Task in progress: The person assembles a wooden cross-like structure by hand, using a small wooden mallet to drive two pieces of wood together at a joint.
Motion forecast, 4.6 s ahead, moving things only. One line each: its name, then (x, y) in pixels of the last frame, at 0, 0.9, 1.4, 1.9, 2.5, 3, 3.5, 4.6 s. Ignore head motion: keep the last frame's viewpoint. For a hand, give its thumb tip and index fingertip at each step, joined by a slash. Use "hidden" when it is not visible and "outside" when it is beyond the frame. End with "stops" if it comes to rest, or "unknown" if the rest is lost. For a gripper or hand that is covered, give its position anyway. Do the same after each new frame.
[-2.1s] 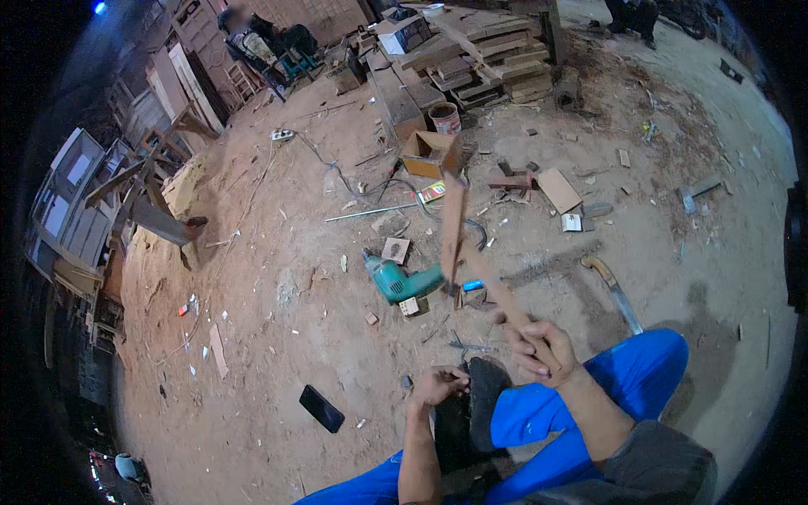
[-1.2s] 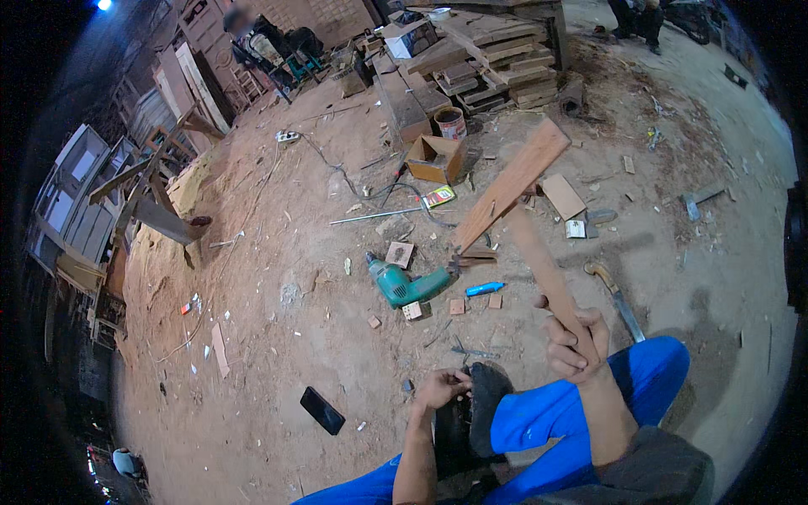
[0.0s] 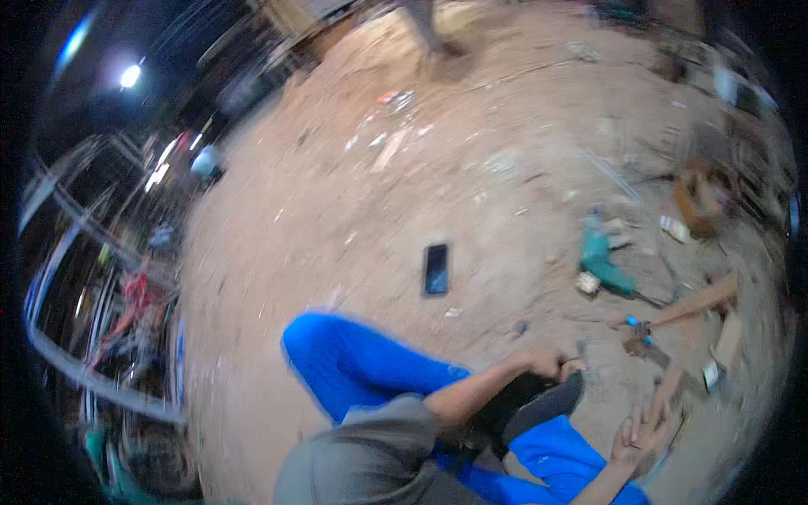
wooden cross-shaped frame with propeller: (692, 318) (702, 309) (720, 315) (700, 313) (710, 311) (754, 356) (754, 361) (755, 353)
right hand: (673, 407)/(667, 385) (637, 409)/(641, 382) (654, 416)/(661, 388) (645, 417)/(651, 388) (655, 425)/(657, 393) (682, 439)/(694, 409) stops

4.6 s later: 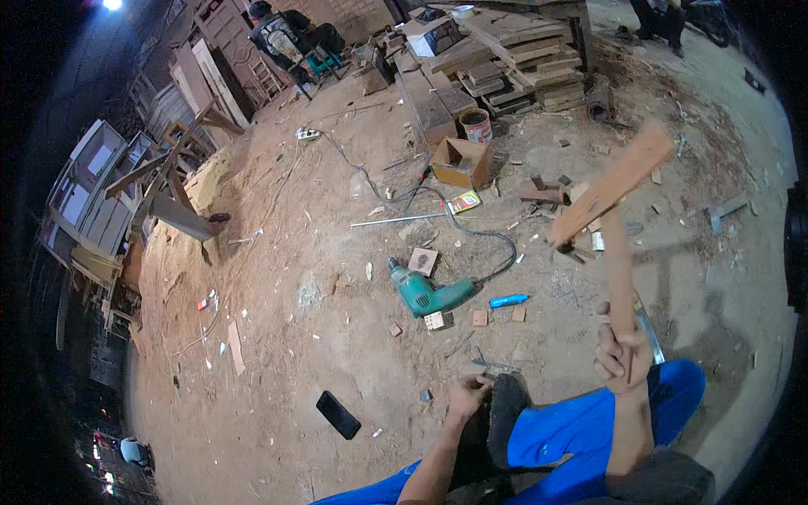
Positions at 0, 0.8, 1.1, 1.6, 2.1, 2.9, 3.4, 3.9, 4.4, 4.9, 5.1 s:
wooden cross-shaped frame with propeller: (612, 212) (620, 204) (634, 208) (607, 218) (641, 208) (611, 226) (480, 273) (462, 350) (447, 314) (486, 294) (480, 298)
left hand: (490, 383)/(489, 382) (491, 379)/(490, 383) (488, 377)/(488, 379) (483, 374)/(484, 384) (483, 375)/(483, 385) (527, 348)/(502, 325) (444, 324)/(424, 312) (412, 369)/(394, 354) (425, 358)/(414, 348) (467, 364)/(462, 357) (466, 363)/(456, 358)
right hand: (624, 333)/(600, 310) (624, 336)/(603, 309) (639, 336)/(615, 306) (628, 345)/(601, 317) (643, 339)/(613, 313) (628, 327)/(594, 315) (551, 359)/(522, 362) (522, 406)/(530, 405) (526, 381)/(528, 379) (531, 367)/(530, 365) (531, 370)/(530, 370)

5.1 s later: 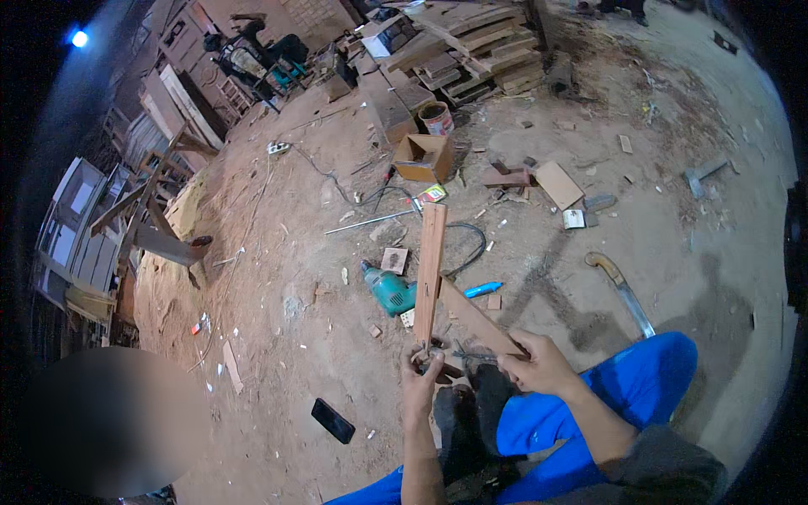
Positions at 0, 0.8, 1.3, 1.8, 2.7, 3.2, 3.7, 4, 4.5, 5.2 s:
wooden cross-shaped frame with propeller: (446, 290) (451, 299) (521, 230) (508, 226) (543, 207) (539, 232) (571, 198) (546, 229) (588, 215) (581, 252)
left hand: (442, 357)/(433, 353) (460, 353)/(451, 348) (476, 354)/(461, 337) (478, 352)/(473, 340) (475, 349)/(472, 340) (470, 351)/(467, 342) (449, 354)/(448, 349) (460, 352)/(458, 347) (451, 355)/(450, 349) (458, 356)/(455, 349)
right hand: (502, 359)/(503, 359) (506, 355)/(508, 355) (547, 302)/(539, 307) (527, 313)/(524, 319) (556, 291)/(550, 293) (563, 287)/(557, 299) (575, 284)/(568, 284) (562, 290)/(559, 302) (560, 292)/(556, 301) (584, 283)/(582, 295)

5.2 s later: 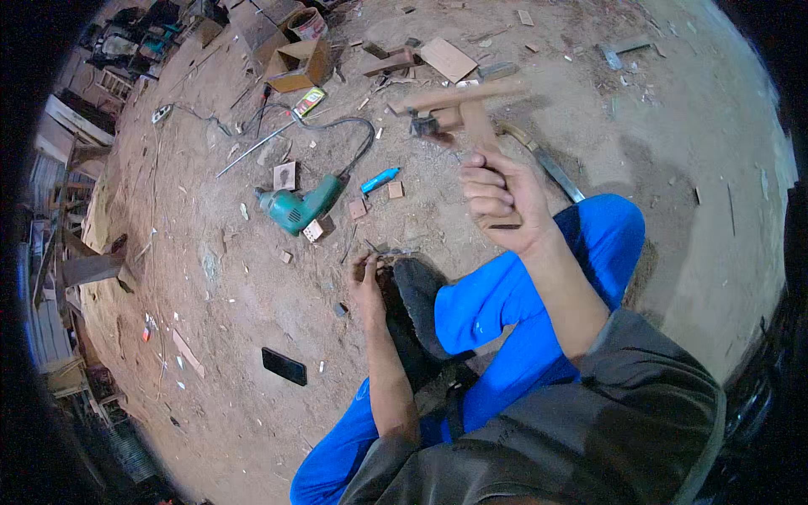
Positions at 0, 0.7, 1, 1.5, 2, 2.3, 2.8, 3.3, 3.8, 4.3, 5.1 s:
wooden cross-shaped frame with propeller: (471, 109) (512, 71) (514, 94) (555, 87) (610, 115) (518, 102) (435, 109) (413, 115) (465, 67) (455, 48) (420, 114)
right hand: (484, 144)/(483, 157) (515, 134)/(504, 146) (539, 119)/(540, 139) (578, 115)/(588, 139) (553, 122)/(556, 154) (532, 124)/(546, 155) (459, 170)/(473, 181) (445, 179)/(456, 194) (456, 156)/(461, 183) (466, 155)/(469, 179) (451, 178)/(454, 191)

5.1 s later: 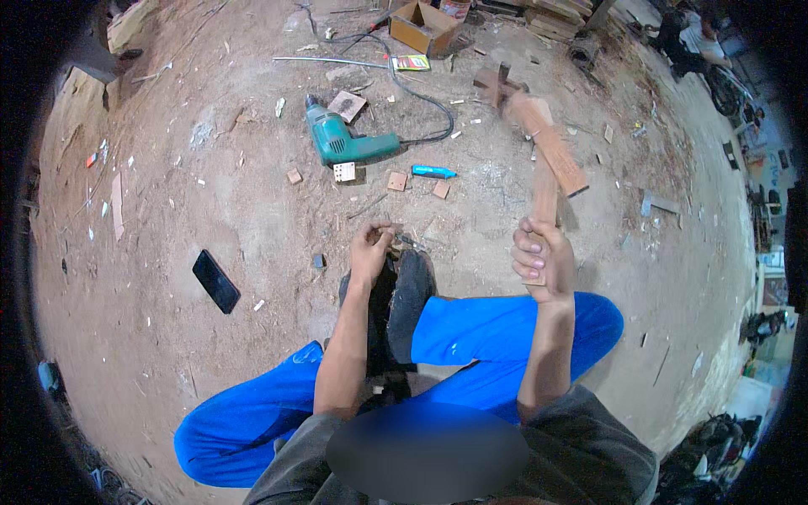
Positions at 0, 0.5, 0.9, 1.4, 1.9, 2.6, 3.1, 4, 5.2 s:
wooden cross-shaped frame with propeller: (548, 158) (682, 209) (536, 157) (618, 165) (658, 157) (623, 156) (573, 165) (698, 215) (675, 164)
right hand: (533, 218)/(528, 229) (567, 236)/(555, 259) (549, 219)/(549, 230) (545, 221)/(556, 232) (552, 227)/(565, 230) (539, 230)/(555, 237) (542, 231)/(546, 226) (559, 244)/(578, 247) (550, 246)/(564, 240)

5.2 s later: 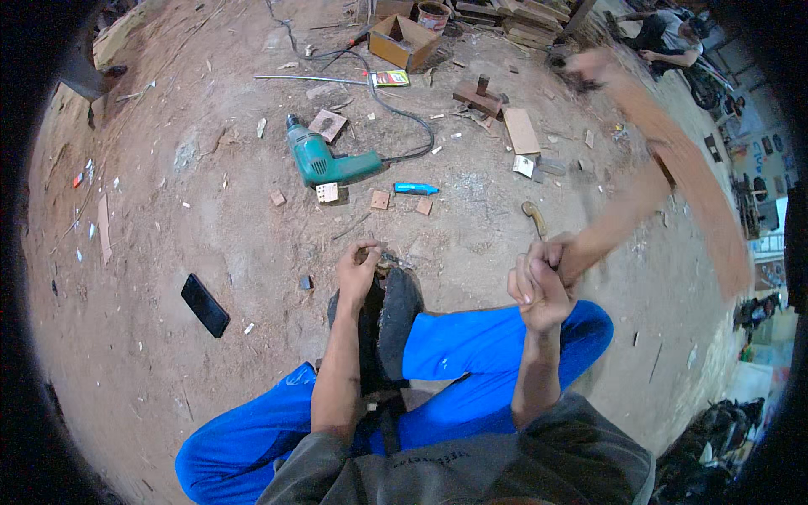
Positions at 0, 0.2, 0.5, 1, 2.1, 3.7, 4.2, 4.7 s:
wooden cross-shaped frame with propeller: (656, 170) (607, 168) (543, 181) (598, 163) (593, 143) (646, 182) (548, 191) (538, 174)
right hand: (534, 260)/(548, 253) (534, 257)/(543, 249) (524, 243)/(526, 236) (535, 249)/(540, 252) (505, 254)/(514, 246) (539, 247)/(542, 243) (544, 232)/(545, 238) (517, 241)/(516, 234)

